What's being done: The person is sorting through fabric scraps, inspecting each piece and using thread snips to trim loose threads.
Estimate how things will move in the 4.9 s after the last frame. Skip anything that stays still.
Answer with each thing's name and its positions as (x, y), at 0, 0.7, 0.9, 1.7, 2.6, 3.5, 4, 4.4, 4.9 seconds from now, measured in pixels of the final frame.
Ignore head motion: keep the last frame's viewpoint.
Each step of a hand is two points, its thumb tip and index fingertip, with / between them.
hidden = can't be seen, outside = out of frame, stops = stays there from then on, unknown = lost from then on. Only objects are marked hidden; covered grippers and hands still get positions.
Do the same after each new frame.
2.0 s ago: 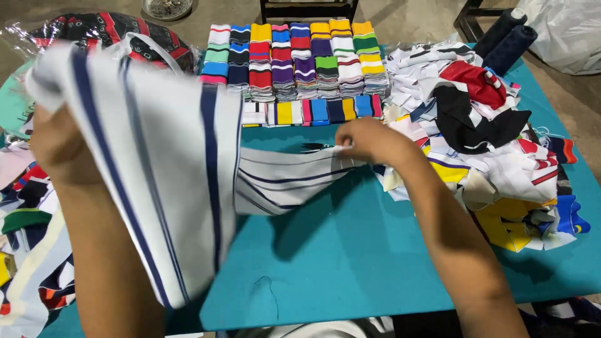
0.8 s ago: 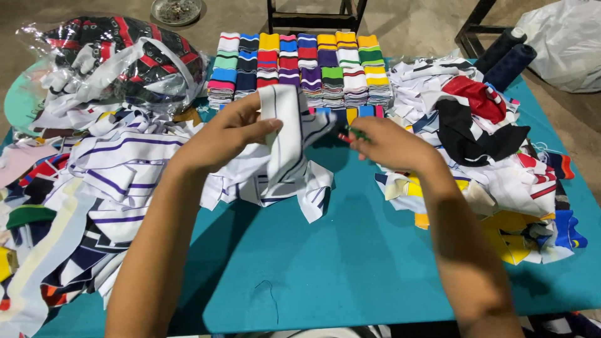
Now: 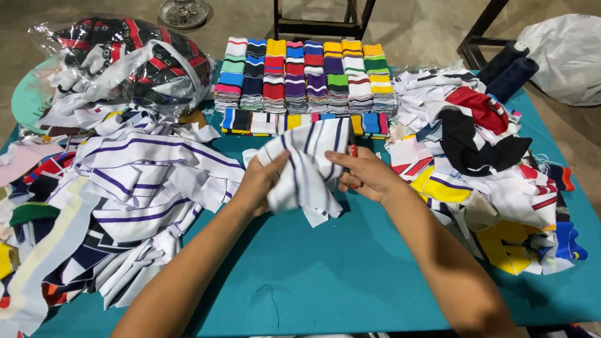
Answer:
white fabric piece with navy stripes: (300, 169) (300, 164) (299, 160) (304, 159) (302, 160) (302, 158) (303, 156) (304, 159) (301, 162)
red and green thread snips: (353, 151) (364, 142) (348, 153) (355, 161) (354, 160) (353, 159) (353, 161) (345, 165) (325, 172)
left hand: (290, 149)/(296, 149) (281, 145)/(290, 148) (312, 170)/(299, 154) (309, 167)/(303, 160) (307, 161)/(277, 154) (320, 179)/(321, 155) (318, 177)/(317, 159) (313, 175)/(311, 150) (293, 158)/(290, 129)
right hand: (322, 155)/(330, 160) (345, 154)/(344, 156) (329, 166)/(330, 166) (327, 164)/(334, 169) (331, 158)/(335, 173) (334, 157)/(332, 171) (334, 156)/(333, 168) (344, 151)/(333, 167) (332, 169)/(321, 188)

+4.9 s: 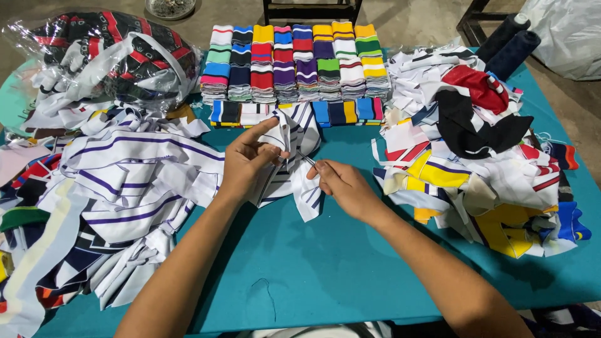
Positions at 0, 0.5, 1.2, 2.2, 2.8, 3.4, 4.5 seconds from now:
red and green thread snips: (313, 164) (304, 169) (344, 149) hidden (302, 168) stops
left hand: (280, 151)/(276, 122) (288, 155)/(284, 126) (285, 165)/(289, 133) (292, 164)/(290, 128) (290, 169)/(285, 120) (290, 165)/(285, 123) (292, 173)/(287, 119)
right hand: (321, 161)/(311, 180) (316, 168)/(310, 190) (333, 147)/(330, 148) (338, 134)/(338, 141) (312, 163)/(310, 192) (309, 165)/(305, 189) (308, 168)/(304, 191)

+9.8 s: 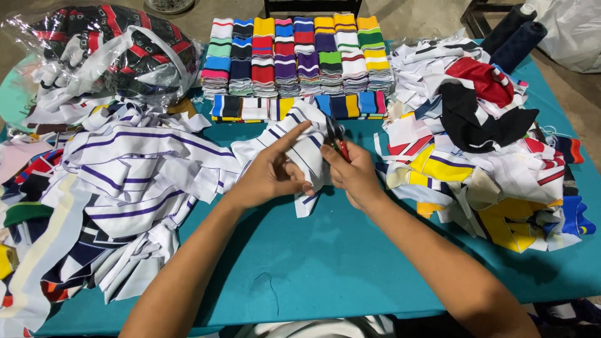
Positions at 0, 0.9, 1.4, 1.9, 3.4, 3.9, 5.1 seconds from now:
white fabric piece with navy stripes: (300, 152) (308, 167) (296, 127) (299, 144) (289, 135) (283, 94) (277, 146)
red and green thread snips: (338, 143) (339, 132) (357, 128) (350, 132) (377, 97) (342, 120) (327, 150)
left hand: (308, 191)/(305, 121) (317, 171)/(319, 140) (292, 62)/(292, 69) (295, 90)/(318, 107) (258, 85)/(245, 66) (282, 111)/(175, 3) (270, 90)/(268, 106)
right hand: (321, 146)/(329, 162) (338, 141)/(342, 146) (342, 123)/(336, 130) (327, 132)/(324, 130) (346, 122)/(353, 110) (311, 144)/(323, 136) (297, 164)/(304, 153)

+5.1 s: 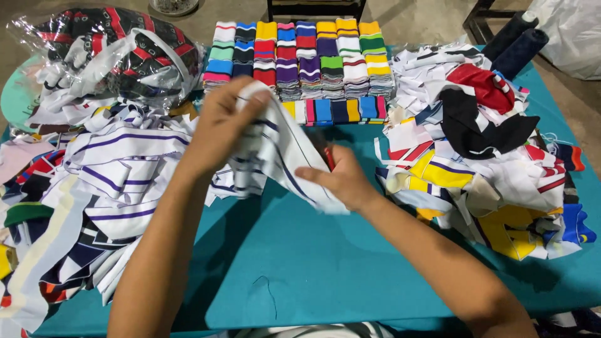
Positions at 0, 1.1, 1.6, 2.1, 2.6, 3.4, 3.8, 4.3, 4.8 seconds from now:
white fabric piece with navy stripes: (277, 150) (267, 194) (258, 194) (263, 192) (286, 147) (251, 153) (260, 158) (256, 158) (254, 159)
red and green thread snips: (327, 155) (330, 140) (324, 148) (346, 134) (365, 144) (338, 144) (348, 137) (334, 151) (333, 150)
left hand: (271, 95)/(268, 111) (305, 178)/(297, 176) (305, 175)/(307, 158) (293, 187)/(303, 164) (278, 141)/(274, 156) (285, 140)/(279, 153) (294, 154)/(294, 163) (309, 166)/(311, 181) (307, 186)/(296, 156)
right hand: (296, 169)/(304, 157) (313, 158)/(318, 161) (313, 169)/(313, 169) (332, 142)/(344, 139) (351, 131)/(358, 140) (322, 150)/(324, 155) (325, 140)/(330, 145) (309, 150)/(314, 160) (312, 154)/(316, 169)

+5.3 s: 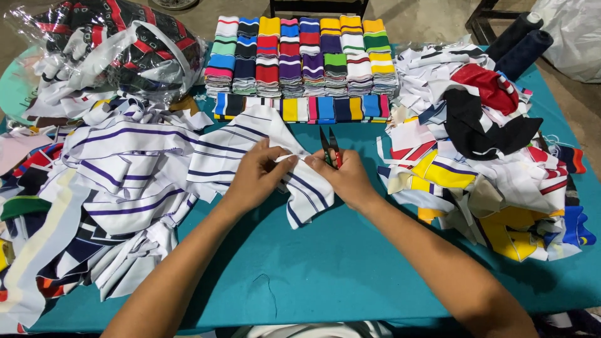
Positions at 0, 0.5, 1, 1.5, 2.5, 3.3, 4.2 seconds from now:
white fabric piece with navy stripes: (258, 150) (272, 179) (280, 185) stops
red and green thread snips: (330, 147) (323, 155) (328, 144) (344, 145) (341, 159) stops
left hand: (296, 160)/(296, 166) (287, 176)/(291, 145) (309, 178)/(323, 135) (300, 163)/(313, 156) (310, 174)/(318, 152) stops
right hand: (307, 160)/(309, 163) (303, 169)/(306, 171) (313, 160)/(315, 158) (337, 144)/(333, 159) (323, 152)/(335, 170) (322, 150)/(340, 170) (322, 150)/(341, 169)

